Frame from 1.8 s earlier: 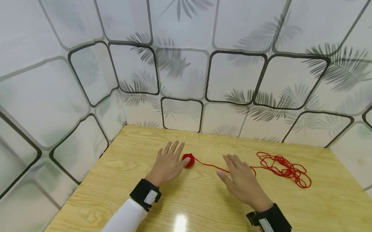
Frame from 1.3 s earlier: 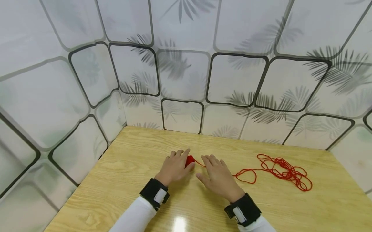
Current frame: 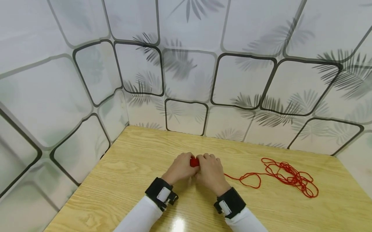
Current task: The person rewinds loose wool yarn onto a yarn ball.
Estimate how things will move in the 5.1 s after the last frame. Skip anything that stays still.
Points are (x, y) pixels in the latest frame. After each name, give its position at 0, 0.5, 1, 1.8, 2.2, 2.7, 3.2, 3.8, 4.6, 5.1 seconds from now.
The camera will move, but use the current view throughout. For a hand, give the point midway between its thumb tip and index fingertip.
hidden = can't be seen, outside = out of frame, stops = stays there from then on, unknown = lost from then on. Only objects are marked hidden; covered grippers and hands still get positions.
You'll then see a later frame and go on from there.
red yarn ball: (194, 162) (203, 163) (211, 164) (216, 160) (218, 158) (208, 152) (203, 150) (205, 147) (220, 177) (211, 178)
left hand: (197, 164) (204, 160) (210, 159) (215, 156) (217, 157) (210, 153) (205, 149) (204, 145) (218, 171) (214, 176)
right hand: (197, 165) (204, 165) (211, 165) (220, 161) (221, 161) (222, 163) (225, 168) (221, 176) (225, 172) (228, 169)

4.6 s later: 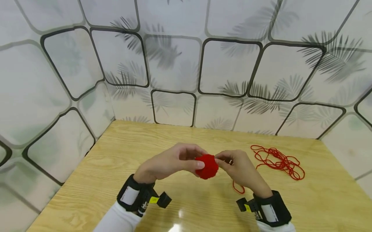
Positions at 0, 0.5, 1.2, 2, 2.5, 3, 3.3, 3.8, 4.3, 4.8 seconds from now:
red yarn ball: (206, 166) (199, 168) (203, 142) (202, 136) (202, 137) (209, 151) (209, 159) (201, 152) (204, 159) (203, 140)
loose red yarn strand: (280, 162) (279, 162) (278, 163) (275, 157) (275, 154) (274, 153) stops
left hand: (206, 161) (203, 167) (201, 139) (201, 133) (200, 134) (207, 146) (210, 155) (201, 149) (207, 156) (201, 135)
right hand: (213, 162) (216, 159) (203, 166) (208, 157) (208, 156) (209, 153) (214, 149) (211, 153) (214, 147) (206, 155)

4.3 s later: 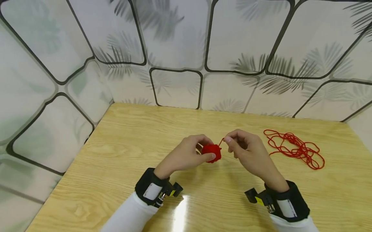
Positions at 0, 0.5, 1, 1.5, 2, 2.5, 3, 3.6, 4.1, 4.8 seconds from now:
red yarn ball: (212, 153) (210, 133) (216, 140) (215, 162) (204, 135) (205, 131) (215, 155) (212, 155) (207, 162) (214, 173)
loose red yarn strand: (296, 149) (299, 154) (299, 154) (294, 155) (285, 155) (284, 155) (284, 154) (285, 154) (289, 155) (288, 156)
left hand: (214, 150) (209, 128) (213, 134) (216, 156) (204, 130) (202, 126) (215, 146) (214, 149) (206, 155) (209, 167)
right hand: (224, 141) (213, 153) (215, 152) (225, 146) (215, 151) (211, 158) (221, 150) (218, 151) (215, 181) (211, 198)

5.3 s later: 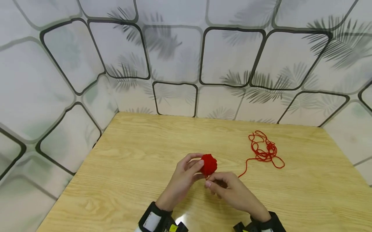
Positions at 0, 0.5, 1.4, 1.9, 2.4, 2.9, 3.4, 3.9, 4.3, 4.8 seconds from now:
red yarn ball: (208, 164) (212, 176) (216, 185) (218, 189) (217, 186) (210, 153) (212, 147) (217, 167) (213, 165) (210, 155)
loose red yarn strand: (266, 151) (266, 154) (267, 155) (268, 158) (268, 159) (266, 158) (261, 156) (263, 153) (256, 153) (250, 159)
left hand: (203, 159) (208, 168) (213, 177) (215, 182) (215, 179) (209, 146) (210, 141) (217, 162) (216, 162) (211, 150)
right hand: (206, 187) (212, 183) (220, 183) (221, 179) (218, 175) (215, 163) (209, 169) (223, 162) (220, 162) (211, 167)

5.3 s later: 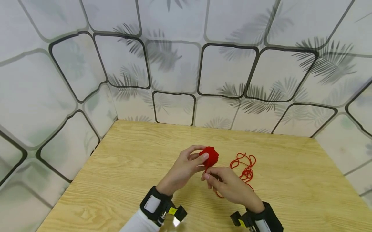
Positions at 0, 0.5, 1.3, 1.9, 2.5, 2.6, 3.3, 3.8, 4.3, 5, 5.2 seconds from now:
red yarn ball: (209, 157) (212, 167) (204, 160) (205, 153) (212, 173) (211, 176) (203, 159) (203, 151) (204, 152) (212, 173) (211, 175)
loose red yarn strand: (245, 169) (247, 166) (247, 165) (246, 168) (248, 162) (248, 162) (248, 164) (247, 168) (246, 167) (249, 161) (249, 160)
left hand: (207, 152) (212, 161) (207, 153) (205, 147) (213, 167) (214, 171) (205, 154) (201, 147) (204, 148) (213, 166) (214, 170)
right hand: (204, 179) (215, 170) (213, 171) (207, 176) (218, 169) (219, 168) (212, 171) (206, 175) (207, 175) (218, 165) (219, 164)

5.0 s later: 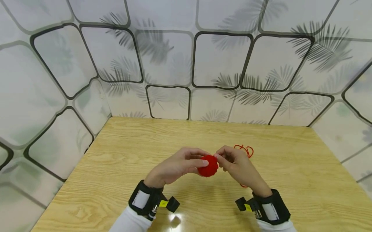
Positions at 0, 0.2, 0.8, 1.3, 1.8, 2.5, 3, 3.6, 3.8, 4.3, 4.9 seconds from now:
red yarn ball: (208, 166) (207, 169) (200, 156) (197, 145) (195, 141) (201, 160) (205, 174) (200, 168) (198, 164) (196, 145) (194, 137)
loose red yarn strand: (245, 152) (246, 152) (247, 158) (245, 161) (242, 161) (245, 163) (233, 180) (234, 181) (231, 185) (220, 184) (215, 187)
left hand: (209, 159) (210, 163) (204, 151) (196, 140) (194, 137) (203, 152) (209, 170) (205, 164) (202, 160) (196, 140) (190, 133)
right hand: (214, 158) (216, 157) (211, 160) (205, 168) (202, 170) (211, 162) (217, 158) (214, 158) (212, 160) (206, 164) (201, 166)

